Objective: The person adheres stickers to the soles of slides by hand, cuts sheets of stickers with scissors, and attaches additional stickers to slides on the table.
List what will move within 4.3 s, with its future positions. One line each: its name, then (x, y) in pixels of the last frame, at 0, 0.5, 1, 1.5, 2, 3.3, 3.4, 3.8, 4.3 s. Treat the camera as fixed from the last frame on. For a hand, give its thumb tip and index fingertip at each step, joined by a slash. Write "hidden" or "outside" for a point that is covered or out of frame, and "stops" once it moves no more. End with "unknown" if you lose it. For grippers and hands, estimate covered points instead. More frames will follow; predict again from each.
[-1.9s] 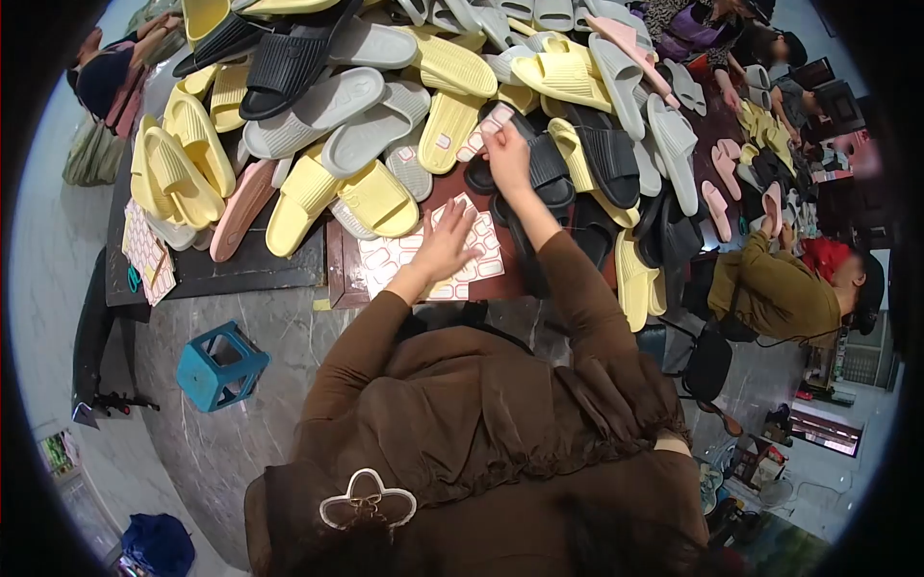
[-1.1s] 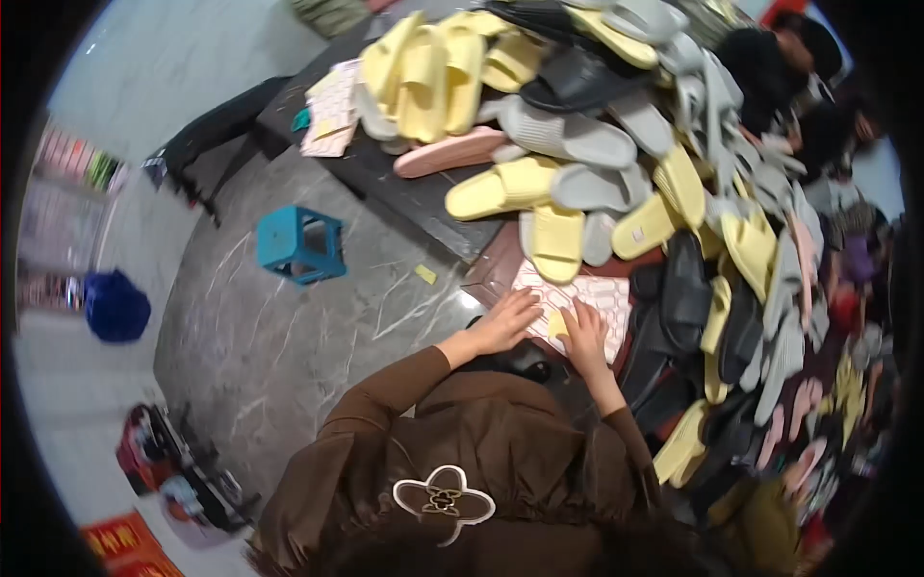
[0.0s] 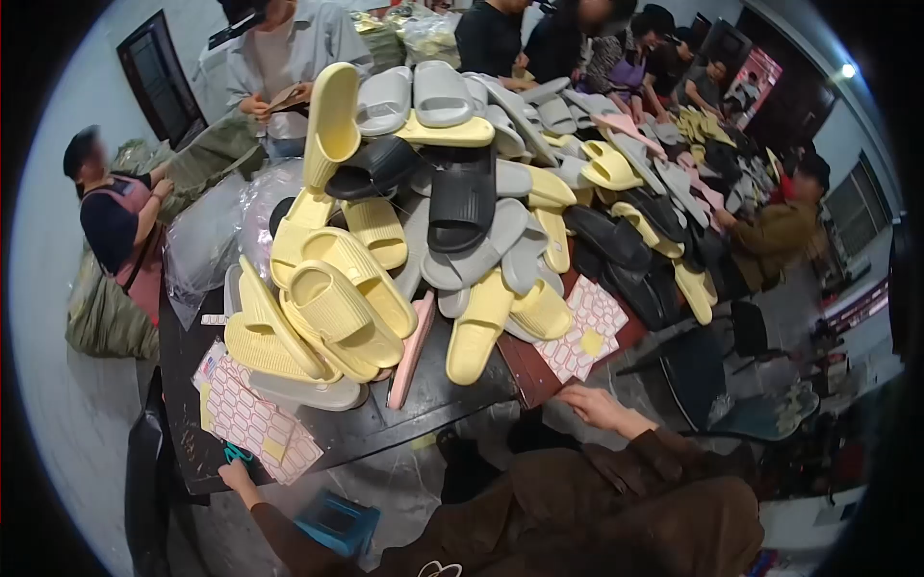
teal scissors: (237, 453) (207, 481) (637, 220) (647, 130) (619, 112) hidden hidden hidden hidden
stack of red-bordered sticker sheets: (254, 415) (254, 415) (254, 415) (254, 415) (254, 415) (233, 421) (228, 423) (218, 414) (221, 414)
left hand: (230, 457)/(229, 462) (208, 489)/(207, 486) (636, 231)/(623, 214) (603, 350)/(594, 334) (568, 417)/(559, 415) (285, 440)/(238, 421) (272, 450)/(232, 426) (236, 443)/(219, 424) (242, 437)/(216, 420)
right hand: (574, 406)/(559, 396) (574, 400)/(564, 387) (643, 231)/(640, 224) (651, 130)/(651, 128) (626, 126)/(622, 124) (298, 438)/(290, 423) (299, 437)/(293, 421) (292, 436)/(287, 419) (367, 429)/(353, 413)

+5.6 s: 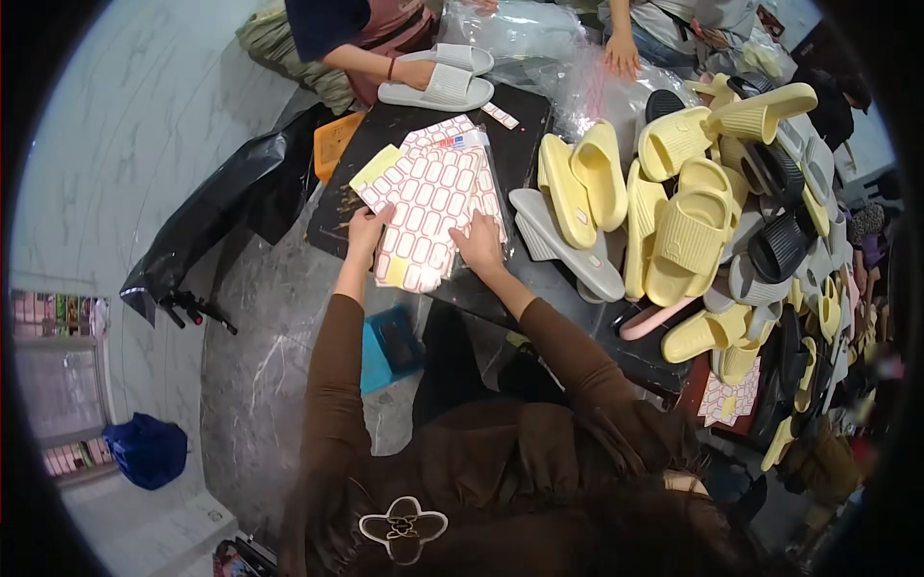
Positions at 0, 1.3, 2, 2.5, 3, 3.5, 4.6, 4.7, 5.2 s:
stack of red-bordered sticker sheets: (427, 205) (425, 202) (448, 191) stops
green utility knife: hidden (359, 184) (398, 163) (367, 146) (416, 96) (378, 111) (370, 137) (366, 132) (362, 148)
long sticker strip: (433, 131) (433, 131) (433, 131) (433, 131) (422, 116) (385, 139) (415, 113) (429, 99) (454, 171)
left hand: (387, 205)/(373, 201) (369, 204)/(369, 206) (408, 184)/(410, 186) (379, 162)/(376, 164) (413, 122)/(402, 114) (378, 133)/(368, 124) (380, 158)/(369, 153) (379, 149)/(370, 144) (377, 171)/(374, 170)
right hand: (452, 232)/(472, 216) (440, 206)/(452, 218) (454, 173)/(482, 165) (490, 103)/(508, 96) (495, 121)/(506, 116) (439, 169)/(451, 162) (426, 79)/(438, 69) (439, 68)/(452, 59) (427, 146)/(424, 119)

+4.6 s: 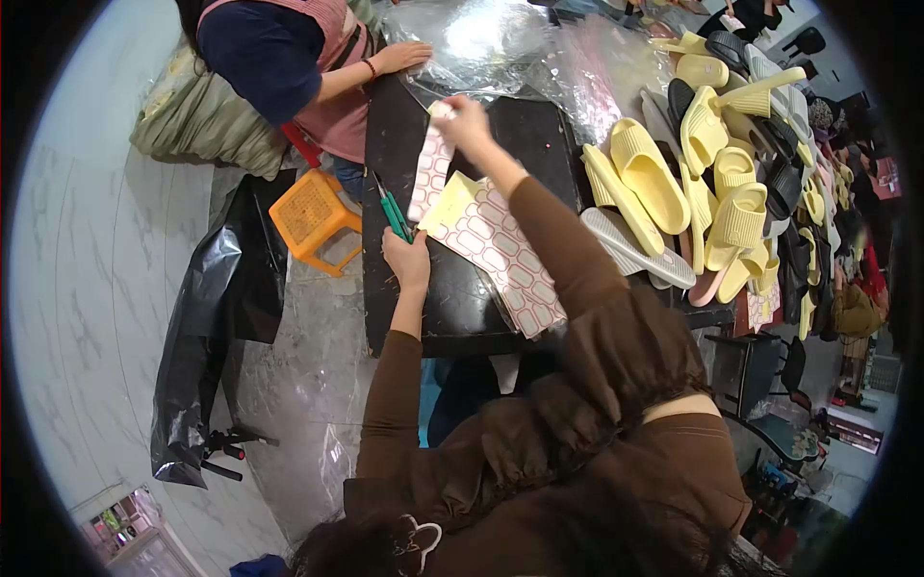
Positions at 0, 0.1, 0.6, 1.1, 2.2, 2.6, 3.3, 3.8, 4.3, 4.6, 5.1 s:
stack of red-bordered sticker sheets: (494, 252) (494, 252) (494, 252) (494, 252) (497, 270) (534, 324) (565, 423) (462, 448) (430, 468) (449, 478) (578, 456)
green utility knife: (393, 211) (388, 206) (421, 236) (498, 261) (527, 238) (569, 284) (597, 399) (593, 422) hidden hidden hidden
blue plastic stool: (429, 401) (429, 401) (429, 401) (429, 401) (429, 401) (429, 401) (429, 401) (429, 401) (440, 406) (463, 391) (624, 390)
long sticker strip: (432, 163) (456, 144) (587, 241) hidden hidden hidden hidden hidden hidden hidden hidden
left hand: (417, 230)/(400, 229) (415, 221)/(398, 219) (454, 258)/(448, 257) (522, 291)/(517, 282) (510, 283)/(503, 262) (551, 333)/(540, 309) (583, 430)/(565, 410) (467, 455)/(455, 444) (430, 475)/(425, 469) (444, 485)/(436, 475) (575, 469)/(571, 446)
right hand: (439, 121)/(445, 104) (469, 108)/(473, 92) (562, 233)/(539, 198) (518, 258)/(514, 257) (517, 268)/(535, 260) (557, 304)/(571, 294) (594, 409)/(597, 390) (583, 425)/(586, 414) (453, 411)/(460, 388) (473, 415)/(481, 403) (633, 433)/(636, 430)

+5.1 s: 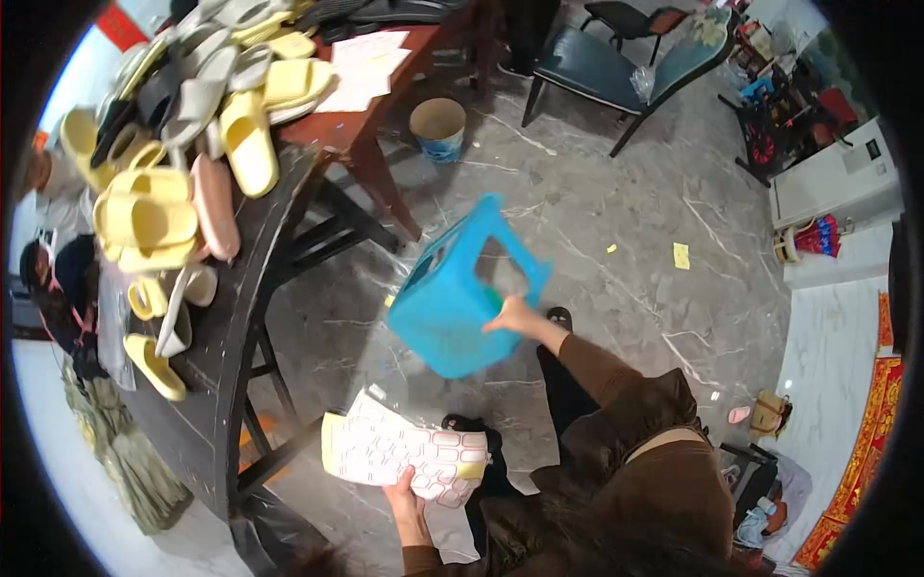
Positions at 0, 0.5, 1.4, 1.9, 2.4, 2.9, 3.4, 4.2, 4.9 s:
stack of red-bordered sticker sheets: (404, 450) (560, 245) (634, 211) (630, 185) stops
green utility knife: hidden (652, 230) (697, 277) (642, 200) (644, 202) hidden hidden hidden hidden
blue plastic stool: (465, 291) (591, 232) (587, 244) stops
loose sticker sheets: (361, 69) (361, 69) (361, 69) (361, 69) (361, 69) (361, 69) (381, 63) (366, 70) (361, 78)
pink slide: (215, 206) (215, 206) (215, 206) (215, 206) (215, 206) (215, 206) (215, 206) (215, 206) (204, 185)
left hand: (413, 468)/(390, 448) (564, 260)/(540, 247) (639, 216)/(614, 213) (528, 328)/(515, 323) (539, 452)/(519, 451) (432, 251)/(418, 249) (405, 82)/(372, 65) (344, 101)/(304, 75) (216, 182)/(165, 177)
right hand: (486, 330)/(497, 315) (635, 228)/(634, 235) (682, 276)/(683, 277) (645, 215)/(649, 213) (660, 241)/(659, 242) (490, 110)/(484, 110) (395, 60)/(418, 57) (383, 41)/(372, 28) (258, 91)/(240, 49)

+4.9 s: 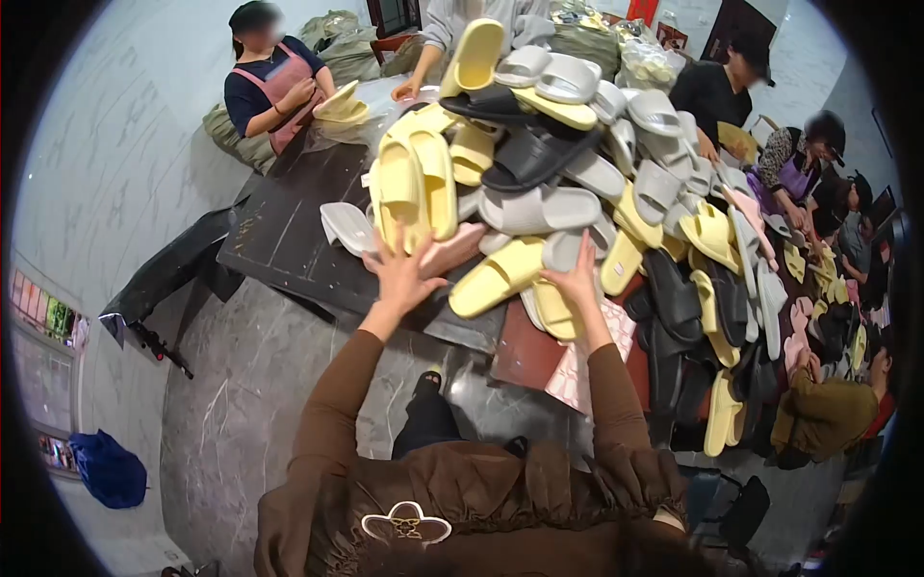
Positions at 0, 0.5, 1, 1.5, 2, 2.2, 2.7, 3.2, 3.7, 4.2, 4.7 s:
yellow slide: (400, 190) (389, 182) (346, 198) (298, 178) (289, 191) (288, 190) (288, 190) (288, 190) (288, 190) (288, 190) hidden
yellow slide: (435, 185) (421, 175) (374, 211) (317, 193) (311, 202) (293, 203) stops
pink slide: (450, 250) (421, 240) (353, 260) (296, 228) (302, 241) (293, 236) stops
gray slide: (349, 228) (349, 228) (319, 200) (284, 183) (328, 173) (328, 170) (328, 170) (328, 170) (328, 170) (328, 170) hidden
black ribbed slide: (540, 156) (540, 156) (540, 156) (540, 156) (540, 156) (540, 156) (540, 156) (540, 156) (514, 178) (401, 182) (281, 134)
gray ribbed slide: (540, 209) (540, 209) (540, 209) (540, 209) (540, 209) (540, 209) (540, 209) (540, 209) (525, 221) (443, 190) (297, 153)
gray ribbed slide: (575, 248) (536, 233) (538, 235) (537, 236) (531, 235) (531, 235) (536, 271) (558, 276) (582, 273) (491, 208) (352, 178)
yellow slide: (498, 276) (498, 276) (498, 276) (498, 276) (498, 276) (428, 261) (417, 249) (421, 243) (407, 257) stops
yellow slide: (556, 307) (556, 307) (556, 307) (556, 307) (489, 311) (473, 298) (447, 291) (448, 297) (440, 293) stops
gray slide: hidden hidden hidden hidden (510, 279) (493, 274) (487, 270) (502, 262) stops
gray slide: (581, 291) (581, 291) (581, 291) (581, 291) (581, 291) (581, 291) hidden hidden hidden (572, 238) (567, 256)
yellow slide with sticker: (557, 108) (557, 108) (557, 108) (557, 108) (557, 108) (557, 108) (557, 108) (557, 108) (557, 108) (557, 108) (397, 134)
left hand: (440, 284)/(431, 233) (384, 250)/(394, 218) (319, 251)/(327, 233) (272, 218)/(279, 202) (275, 234)/(279, 207) (325, 235)/(325, 205) (419, 284)/(435, 241) (468, 287)/(487, 242) (494, 202)/(493, 198) (353, 204)/(350, 197) (249, 169)/(254, 158)
right hand: (543, 278)/(590, 234) (485, 240)/(536, 212) (484, 255)/(516, 232) (475, 252)/(506, 233) (495, 300)/(545, 286) (464, 289)/(516, 275) (530, 279)/(558, 293) (577, 279)/(599, 268) (607, 265)/(608, 256) (517, 208)/(516, 192) (356, 160)/(347, 150)

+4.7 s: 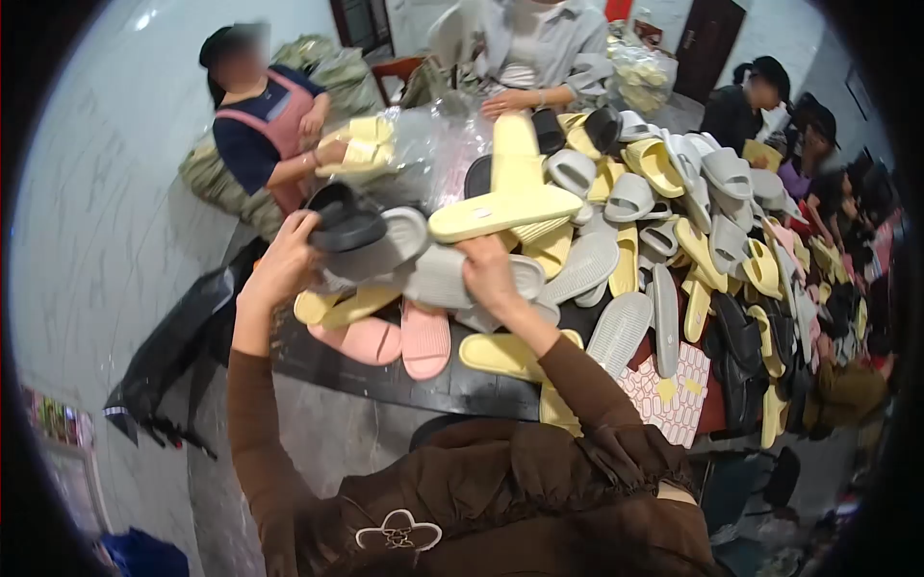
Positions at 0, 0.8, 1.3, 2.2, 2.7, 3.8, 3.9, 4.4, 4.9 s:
gray ribbed slide: (375, 247) (346, 250) (354, 246) (370, 252) (370, 252) hidden hidden hidden hidden
gray ribbed slide: (465, 278) (431, 306) stops
yellow slide: (513, 355) (513, 355) (513, 355) (541, 340) (526, 362) (351, 241) (354, 244) (362, 287) (374, 295)
yellow slide: (562, 389) (562, 389) (567, 391) (590, 359) (555, 323) (396, 247) (397, 262) (405, 270) (415, 277)
gray slide: (618, 335) (618, 335) (618, 336) (611, 342) (605, 348) (417, 205) (416, 218) (414, 226) (414, 226)
gray slide: (517, 313) (502, 310) (502, 310) (502, 310) (502, 310) (502, 310) (502, 310) (506, 353) (561, 346)
yellow slide with sticker: (504, 212) (469, 213) (469, 213) (469, 213) (469, 213) (469, 213) (469, 213) hidden hidden
left hand: (312, 280)/(317, 264) (331, 266)/(339, 232) (347, 241)/(350, 212) (546, 373)/(539, 322) (516, 351)/(550, 344) (380, 288)/(339, 251) (382, 288)/(343, 255) (437, 332)/(413, 295) (453, 347)/(435, 309)
right hand: (472, 257)/(457, 243) (566, 361)/(578, 328) (562, 406)/(578, 387) (621, 346)/(636, 338) (620, 348)/(632, 329) (441, 255)/(444, 221) (446, 262)/(457, 225) (516, 388)/(511, 360) (628, 369)/(634, 346)

